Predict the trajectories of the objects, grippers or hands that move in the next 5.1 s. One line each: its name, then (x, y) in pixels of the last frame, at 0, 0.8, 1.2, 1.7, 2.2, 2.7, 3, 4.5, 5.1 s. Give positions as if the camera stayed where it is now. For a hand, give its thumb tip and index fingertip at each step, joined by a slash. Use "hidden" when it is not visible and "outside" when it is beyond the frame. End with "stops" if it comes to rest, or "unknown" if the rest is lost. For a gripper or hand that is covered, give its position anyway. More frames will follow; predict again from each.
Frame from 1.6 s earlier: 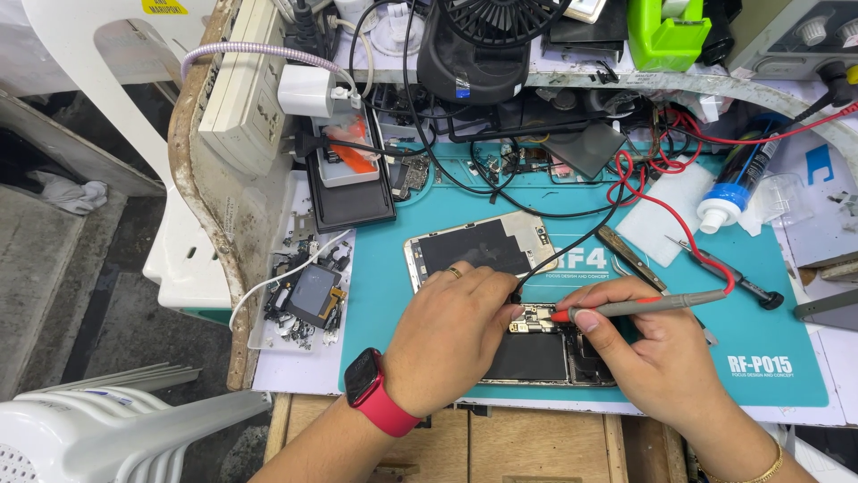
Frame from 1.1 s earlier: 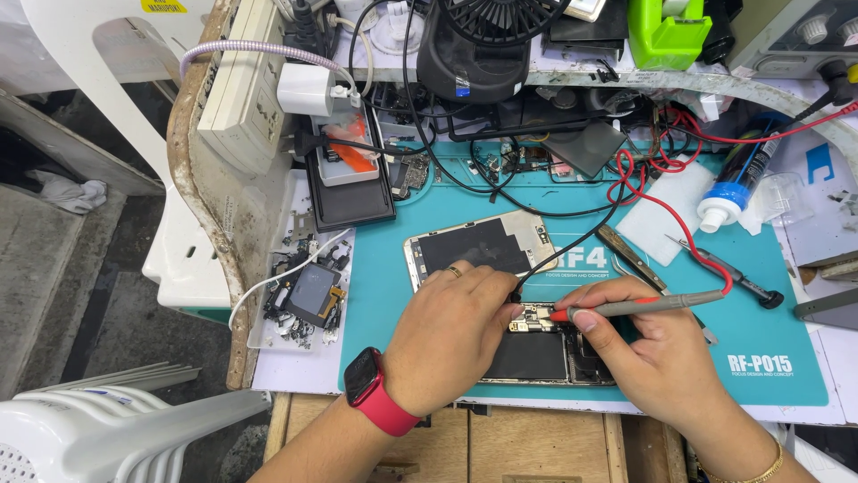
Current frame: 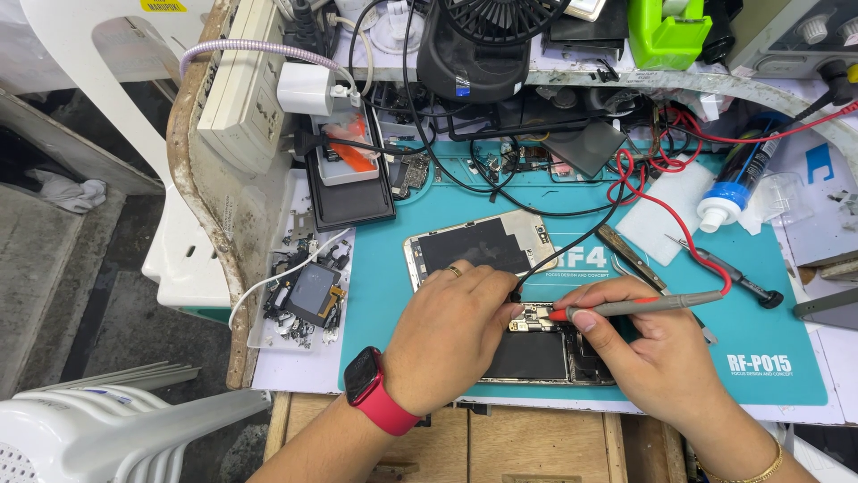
right hand: (578, 311)/(574, 309) (579, 311)/(574, 309) (579, 311)/(575, 309) (578, 312)/(573, 310) (578, 312)/(573, 311) (579, 311)/(575, 309) (581, 309)/(577, 309) (595, 303)/(600, 284) (592, 299)/(583, 290)

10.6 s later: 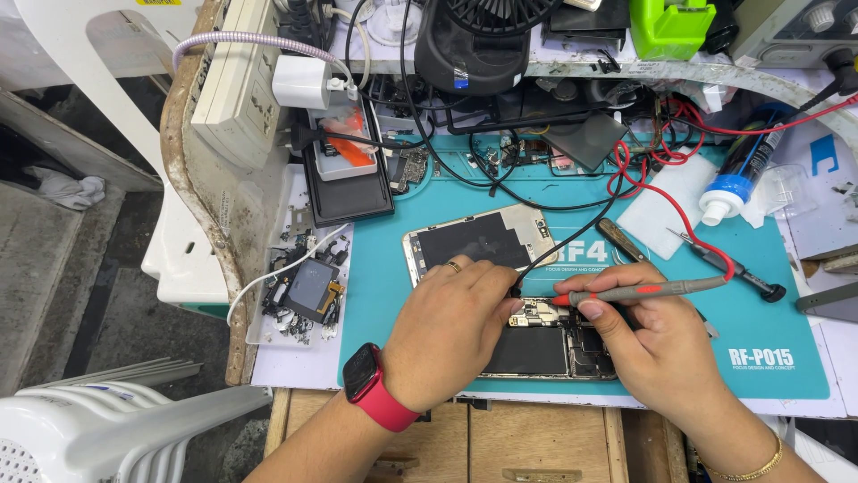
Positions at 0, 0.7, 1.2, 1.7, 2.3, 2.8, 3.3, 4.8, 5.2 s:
red and grey multimeter probe: (638, 291) (637, 291) (637, 289) (637, 290) (638, 291) (703, 266) (674, 278) stops
right hand: (589, 298)/(577, 295) (588, 299)/(573, 295) (587, 298)/(569, 297) (587, 298)/(564, 295) (590, 298)/(574, 295) (640, 275)/(655, 278) (617, 291)/(631, 290) stops

